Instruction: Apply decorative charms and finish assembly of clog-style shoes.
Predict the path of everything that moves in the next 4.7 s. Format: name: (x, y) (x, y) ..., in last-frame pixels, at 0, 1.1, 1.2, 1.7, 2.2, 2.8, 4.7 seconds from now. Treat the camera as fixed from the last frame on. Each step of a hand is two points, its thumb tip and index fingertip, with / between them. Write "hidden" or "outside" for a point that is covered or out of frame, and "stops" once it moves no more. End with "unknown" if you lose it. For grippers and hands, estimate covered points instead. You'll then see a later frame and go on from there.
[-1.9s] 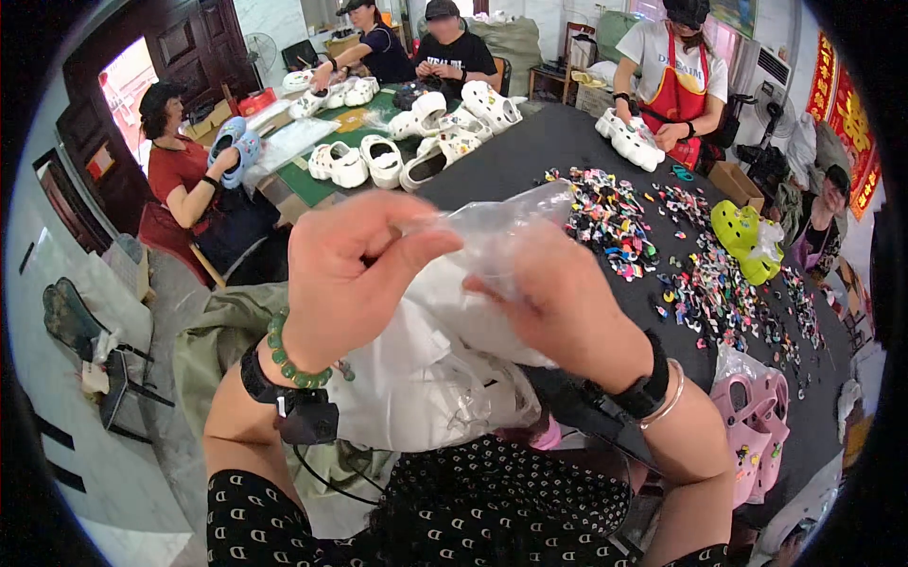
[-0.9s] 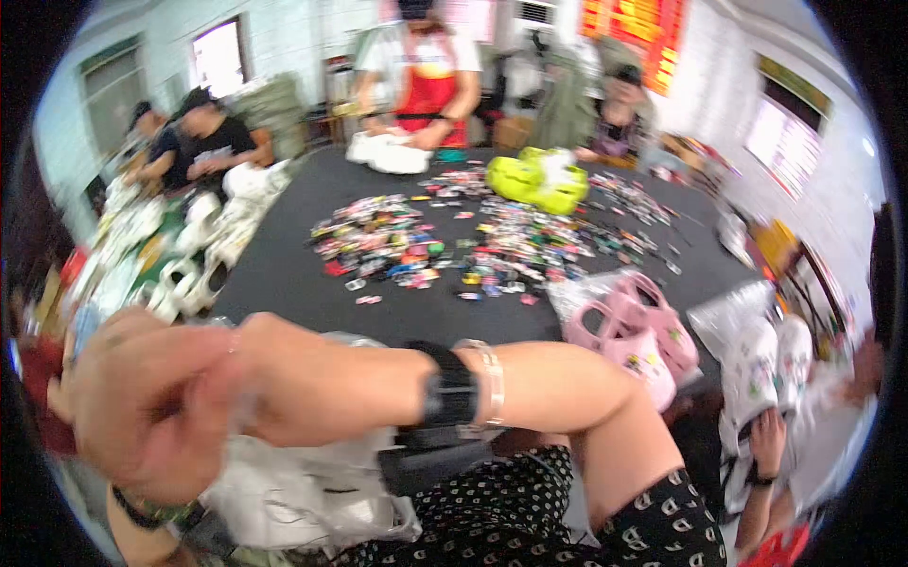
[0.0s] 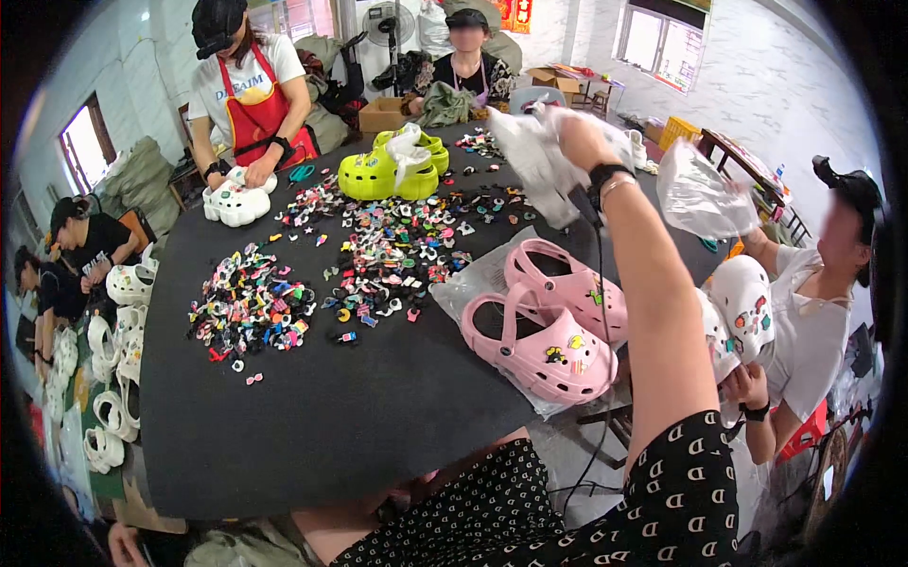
bunch of bagged white clogs: (550, 159) hidden hidden hidden (550, 193) stops
bagged pair of white clogs: hidden outside outside outside outside outside (209, 527)
left hand: (117, 534)/(115, 518) outside outside (345, 561)/(340, 565) outside (276, 555)/(256, 563) (151, 553)/(143, 519)
right hand: (563, 133)/(564, 133) (428, 268)/(391, 230) (414, 339)/(361, 313) (336, 497)/(296, 490) (329, 489)/(304, 487) (324, 503)/(303, 498) outside/(136, 531)

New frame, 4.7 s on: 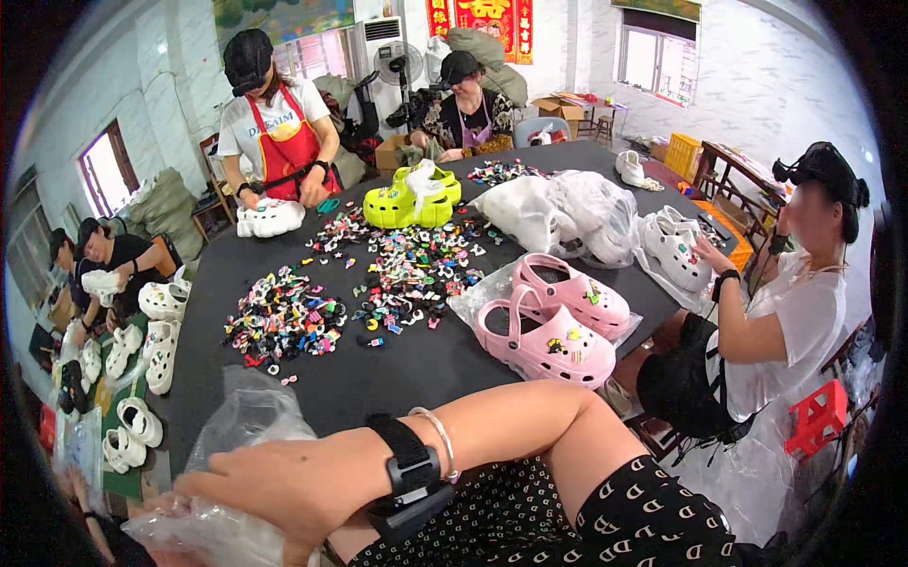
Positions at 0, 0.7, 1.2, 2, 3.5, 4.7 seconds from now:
bagged pair of white clogs: (241, 475) (278, 514) (326, 340) (562, 178) hidden (568, 176)
left hand: (166, 527)/(163, 495) (210, 510)/(165, 478) (150, 511)/(143, 486) (194, 537)/(192, 527) outside (274, 515)/(274, 506)
right hand: (303, 555)/(166, 469) (248, 541)/(227, 515) (350, 215)/(348, 190) (569, 213)/(577, 198) (369, 469)/(358, 466) (348, 498)/(336, 485)

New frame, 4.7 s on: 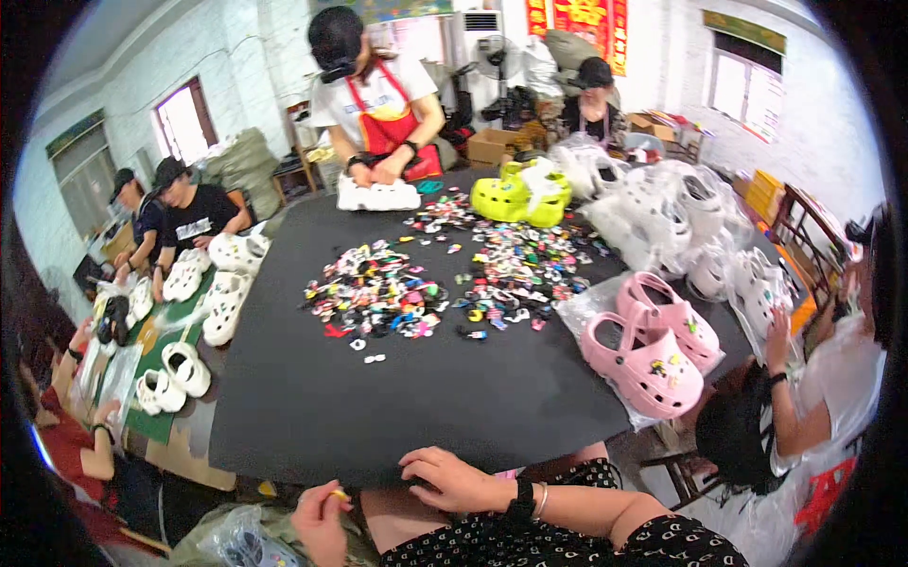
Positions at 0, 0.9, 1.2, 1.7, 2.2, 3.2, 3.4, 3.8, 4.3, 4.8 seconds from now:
pink clog with yellow charms: (643, 369) (643, 369) (643, 369) (643, 369) (643, 369) (638, 368) (637, 367) (635, 369) (676, 375) (694, 407)
pink clog with green charm: (674, 322) (674, 322) (674, 322) (674, 322) (674, 322) (652, 312) (650, 311) (641, 306) (692, 313) (705, 331)
empty clear plastic bag: (585, 312) (585, 312) (585, 312) (585, 312) (585, 312) (585, 312) (585, 312) (594, 302) (610, 315) (588, 306)
round yellow charm: (340, 495) (452, 487) (463, 473) (461, 452) hidden hidden hidden hidden hidden hidden
left hand: (332, 496)/(333, 486) (446, 489)/(446, 481) (451, 483)/(454, 474) (444, 484)/(441, 467) (317, 460)/(319, 452) (375, 420)/(374, 409) (456, 387)/(459, 375) (565, 345)/(579, 315) (600, 368)/(590, 341) (531, 334)/(523, 326)
right hand: (417, 489)/(408, 474) (460, 485)/(455, 473) (470, 473)/(461, 462) (464, 449)/(460, 440) (556, 350)/(553, 331) (648, 326)/(652, 311) (650, 334)/(647, 318) (644, 334)/(650, 324) (699, 342)/(698, 324) (721, 366)/(720, 351)

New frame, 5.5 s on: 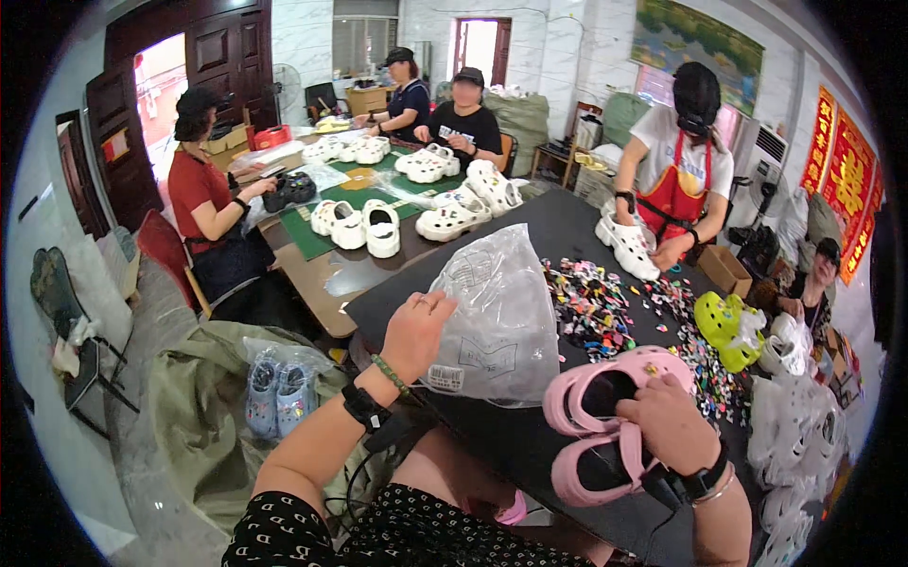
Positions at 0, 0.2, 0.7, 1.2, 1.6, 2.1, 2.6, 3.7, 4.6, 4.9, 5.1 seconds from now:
pink clog with yellow charms: (610, 465) (569, 438) (558, 431) (569, 425) (573, 431) (577, 434) (571, 438) (561, 418) (509, 423) (509, 424) (518, 428)
pink clog with green charm: (617, 388) (574, 367) (554, 369) (549, 369) (549, 369) (549, 369) (549, 369) (558, 356) (530, 365) (526, 363) (534, 364)
empty clear plastic bag: (494, 319) (480, 335) (490, 339) (480, 317) (404, 290) (396, 255) (370, 205) (377, 241) stops
left hand: (437, 325)/(454, 306) (452, 359)/(460, 327) (458, 382)/(462, 358) (425, 358)/(440, 346) (343, 327)/(345, 313) (348, 256)/(334, 239) (372, 223)/(356, 212) (562, 398)/(553, 368) (500, 393)/(510, 377) (497, 383)/(508, 367) (500, 385)/(521, 359)
right hand: (637, 422)/(629, 420) (582, 401)/(581, 400) (583, 436)/(583, 392) (573, 457)/(604, 420) (584, 470)/(615, 438) (585, 468)/(616, 437) (581, 468)/(615, 437) (569, 467)/(605, 432) (534, 492)/(540, 469) (534, 486)/(543, 460) (534, 483)/(549, 450)

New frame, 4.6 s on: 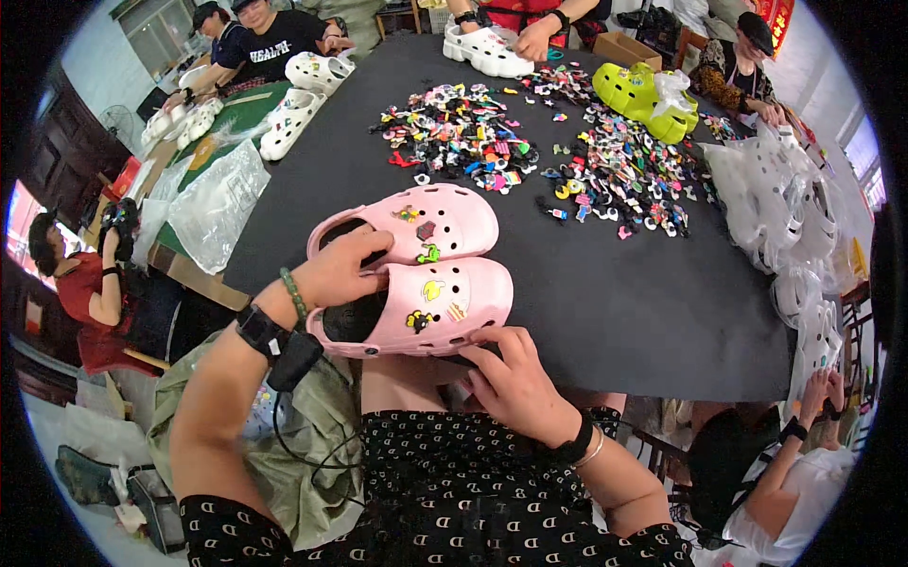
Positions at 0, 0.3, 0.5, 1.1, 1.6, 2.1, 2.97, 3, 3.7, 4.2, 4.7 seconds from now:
left hand: (383, 281)/(383, 258) (376, 271)/(379, 248) (367, 277)/(371, 236) (415, 264)/(434, 270) (417, 267)/(426, 268) (425, 273)/(435, 276) (429, 273)/(437, 276) (429, 272)/(437, 275) (425, 288)/(439, 284) (427, 290)/(440, 290) (427, 295)/(440, 293)
right hand: (478, 375)/(466, 349) (473, 369)/(463, 338) (471, 366)/(461, 323) (461, 351)/(451, 311) (488, 341)/(482, 318) (549, 210)/(551, 201) (546, 184)/(544, 180) (545, 185)/(542, 181) (464, 280)/(455, 272) (464, 282)/(463, 270) (464, 282)/(446, 250)

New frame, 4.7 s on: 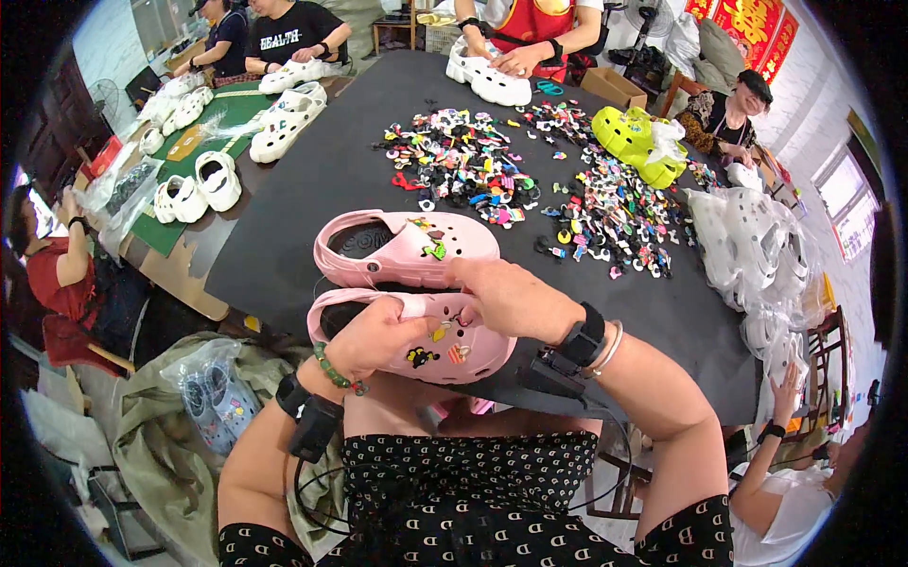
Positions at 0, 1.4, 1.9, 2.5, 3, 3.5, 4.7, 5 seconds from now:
small blue charm: hidden hidden hidden hidden (536, 226) (503, 223) (454, 242) (453, 248)
left hand: (434, 326)/(444, 323) (410, 228)/(395, 230) (414, 254)/(405, 236) (430, 264)/(398, 239) (428, 261)/(419, 234) (429, 261)/(422, 230) (425, 264)/(421, 236) (430, 265)/(425, 238)
right hand: (469, 314)/(452, 281) (463, 370)/(448, 287) (518, 247)/(519, 234) (506, 236)/(510, 224) (532, 227)/(536, 222) (502, 233)/(500, 219) (461, 246)/(458, 234) (458, 244)/(439, 200)

